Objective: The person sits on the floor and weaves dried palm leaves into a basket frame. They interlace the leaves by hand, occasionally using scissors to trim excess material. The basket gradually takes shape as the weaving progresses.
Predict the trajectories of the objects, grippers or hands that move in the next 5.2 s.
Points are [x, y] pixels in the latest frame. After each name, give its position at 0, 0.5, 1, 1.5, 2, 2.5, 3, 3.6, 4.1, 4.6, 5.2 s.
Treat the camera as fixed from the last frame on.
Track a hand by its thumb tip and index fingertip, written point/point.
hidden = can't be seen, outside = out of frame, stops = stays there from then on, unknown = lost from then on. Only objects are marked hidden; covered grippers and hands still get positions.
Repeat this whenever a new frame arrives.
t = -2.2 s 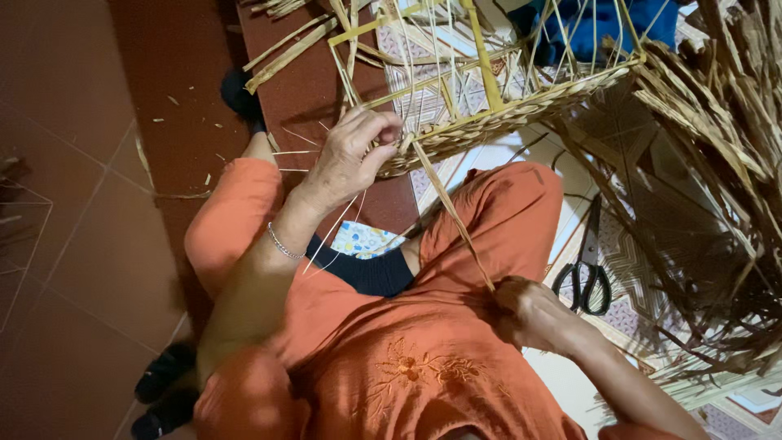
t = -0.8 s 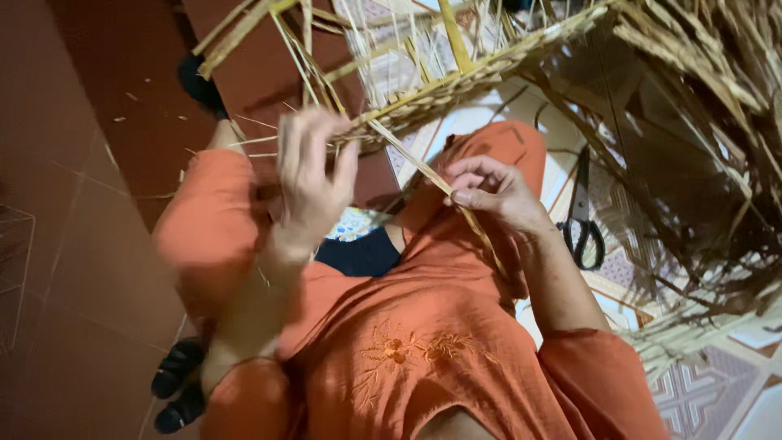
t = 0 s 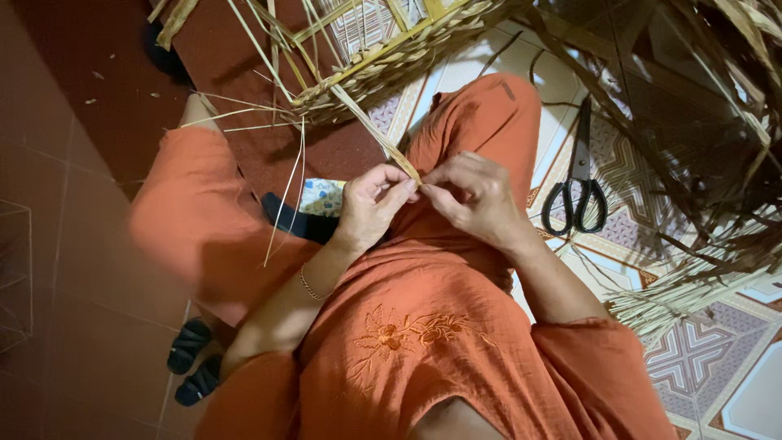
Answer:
dried palm leaf strip: [415, 178] [419, 183] [416, 185] [417, 192] [417, 185] [394, 179] [374, 172] [333, 147] [333, 187] [417, 158] [392, 135]
left hand: [410, 185]/[412, 185] [415, 197]/[416, 192] [416, 196]/[412, 193] [411, 202]/[410, 199] [405, 189]/[404, 182] [356, 174]/[351, 175] [325, 183]/[315, 189] [266, 163]/[276, 163] [280, 154]/[292, 152] [329, 139]/[339, 138] [321, 63]/[325, 47]
right hand: [424, 185]/[425, 181] [430, 184]/[429, 183] [431, 196]/[430, 193] [430, 192]/[426, 194] [442, 177]/[435, 177] [497, 114]/[489, 122] outside/[517, 25] [476, 17]/[471, 7] [418, 158]/[419, 131] [518, 212]/[486, 191] [383, 116]/[394, 136]

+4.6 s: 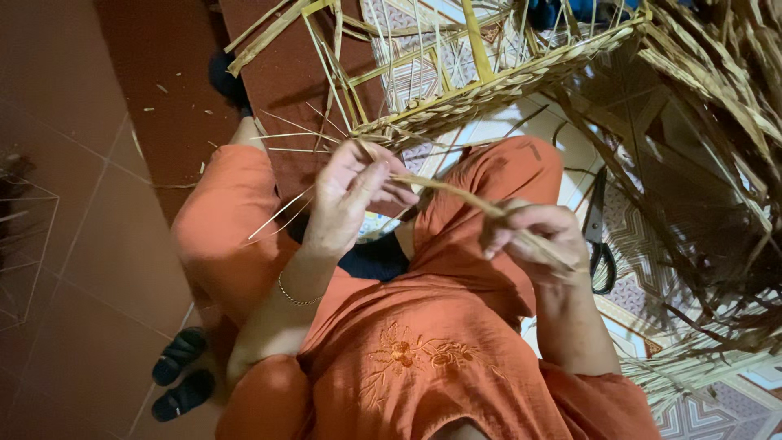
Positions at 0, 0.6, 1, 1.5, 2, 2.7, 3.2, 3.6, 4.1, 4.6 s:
dried palm leaf strip: [455, 192] [429, 168] [426, 166] [405, 144] [401, 147] [396, 151] [389, 155] [412, 150] [479, 163] [498, 162]
partly woven yellow basket frame: [477, 61] [477, 61] [484, 35] [498, 40] [504, 42] [495, 37] [484, 40] [480, 48] [471, 40] [476, 42]
left hand: [377, 165]/[385, 165] [378, 99]/[384, 87] [391, 114]/[398, 101] [388, 91]/[399, 73] [381, 114]/[388, 98] [390, 108]/[408, 96] [382, 110]/[393, 88] [386, 126]/[392, 91] [378, 140]/[390, 79] [387, 120]/[388, 99]
right hand: [541, 252]/[514, 230] [423, 151]/[430, 169] [412, 116]/[404, 138] [424, 139]/[428, 123] [423, 148]/[417, 125] [413, 139]/[417, 120] [401, 129]/[407, 132] [441, 166]/[448, 160] [560, 204]/[571, 205] [590, 198]/[593, 190]

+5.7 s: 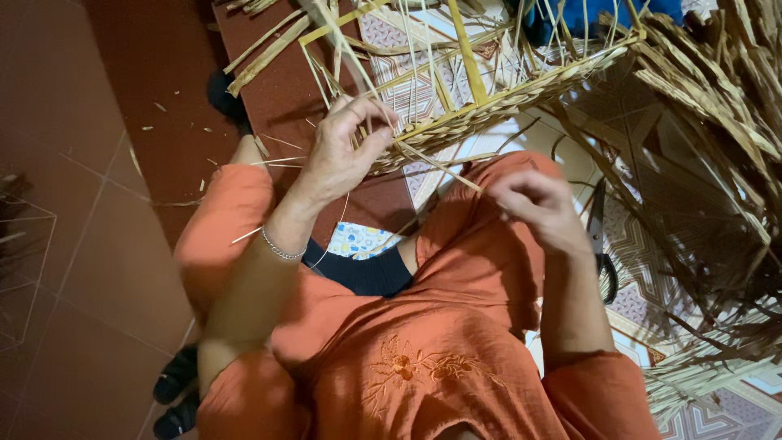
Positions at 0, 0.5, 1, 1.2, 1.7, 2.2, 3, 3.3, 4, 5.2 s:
dried palm leaf strip: [455, 175] [469, 213] [432, 161] [435, 168] [409, 155] [420, 154] [400, 159] [416, 160] [486, 163] [499, 173]
left hand: [384, 133]/[387, 120] [391, 108]/[399, 92] [390, 113]/[403, 84] [396, 112]/[407, 103] [387, 120]/[406, 108] [400, 128]/[404, 114] [395, 116]/[409, 89] [376, 111]/[404, 101] [382, 126]/[409, 117] [379, 98]/[403, 98]
right hand: [502, 195]/[497, 190] [527, 195]/[521, 210] [443, 160]/[442, 180] [439, 148]/[434, 171] [422, 165]/[422, 138] [420, 166]/[425, 133] [415, 142]/[423, 141] [455, 187]/[464, 187] [558, 209]/[581, 167] [575, 203]/[557, 188]

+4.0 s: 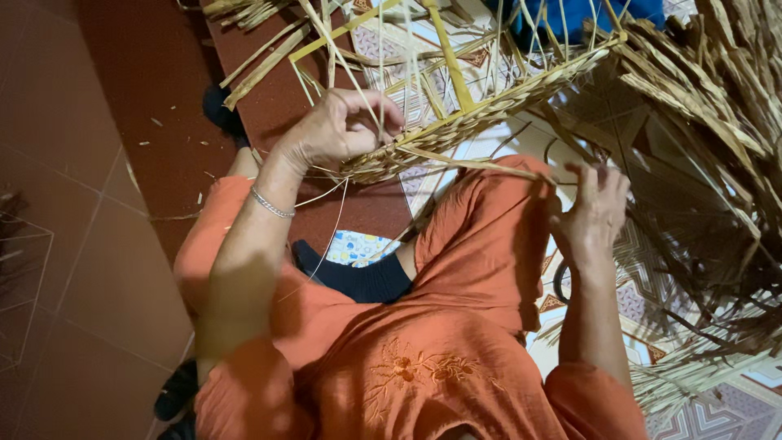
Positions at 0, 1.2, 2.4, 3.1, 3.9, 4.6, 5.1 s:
dried palm leaf strip: [479, 166] [490, 178] [407, 127] [413, 116] [400, 126] [398, 131] [456, 172]
left hand: [372, 136]/[399, 125] [367, 108]/[391, 108] [388, 102]/[395, 90] [411, 137]/[411, 121] [413, 133]/[417, 123] [409, 137]/[413, 124] [381, 128]/[405, 127]
right hand: [552, 210]/[574, 168] [566, 206]/[548, 192] [448, 137]/[447, 133] [432, 161]/[428, 142] [420, 155]/[429, 147] [411, 152]/[426, 149] [491, 209]/[498, 202]

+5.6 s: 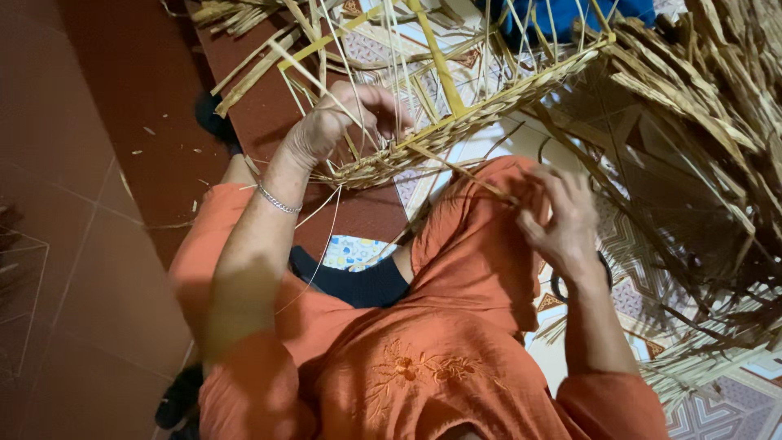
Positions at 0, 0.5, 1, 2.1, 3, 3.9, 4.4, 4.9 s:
dried palm leaf strip: [470, 178] [458, 171] [455, 206] [403, 134] [401, 124] [435, 175] [451, 195] [449, 161]
left hand: [371, 118]/[403, 122] [399, 119]/[399, 130] [375, 107]/[393, 110] [395, 115]/[399, 95] [405, 132]/[402, 130] [397, 131]/[404, 116] [383, 122]/[406, 122] [391, 127]/[406, 128]
right hand: [519, 208]/[524, 179] [439, 165]/[459, 172] [481, 230]/[466, 213] [449, 137]/[440, 132] [428, 158]/[424, 138] [461, 203]/[469, 203] [481, 240]/[483, 217] [448, 163]/[450, 165]

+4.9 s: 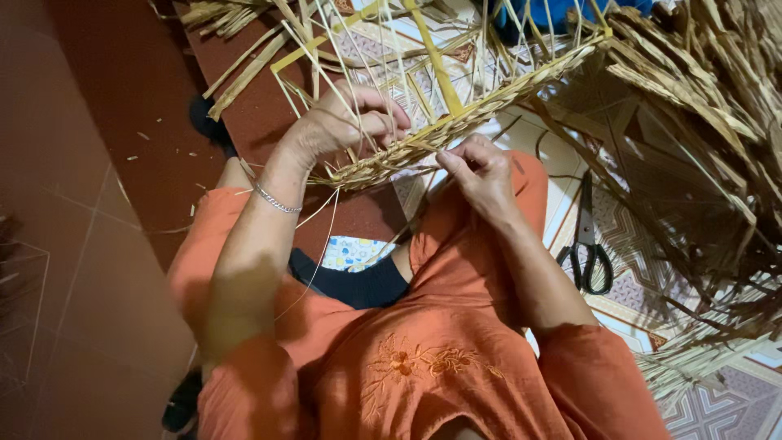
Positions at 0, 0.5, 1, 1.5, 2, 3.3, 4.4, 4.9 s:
dried palm leaf strip: [445, 159] [485, 168] [411, 140] [409, 126] [404, 122] [415, 130] [435, 159] [467, 166]
left hand: [386, 127]/[400, 127] [392, 126]/[398, 113] [391, 136]/[393, 116] [391, 117]/[398, 100] [408, 127]/[412, 118] [407, 126]/[417, 116] [413, 118]/[420, 114] [412, 113]/[407, 119]
right hand: [444, 160]/[447, 163] [532, 198]/[516, 182] [411, 152]/[416, 176] [436, 157]/[438, 141] [438, 158]/[433, 137] [433, 148]/[441, 148] [448, 171]/[450, 170] [498, 180]/[514, 189]

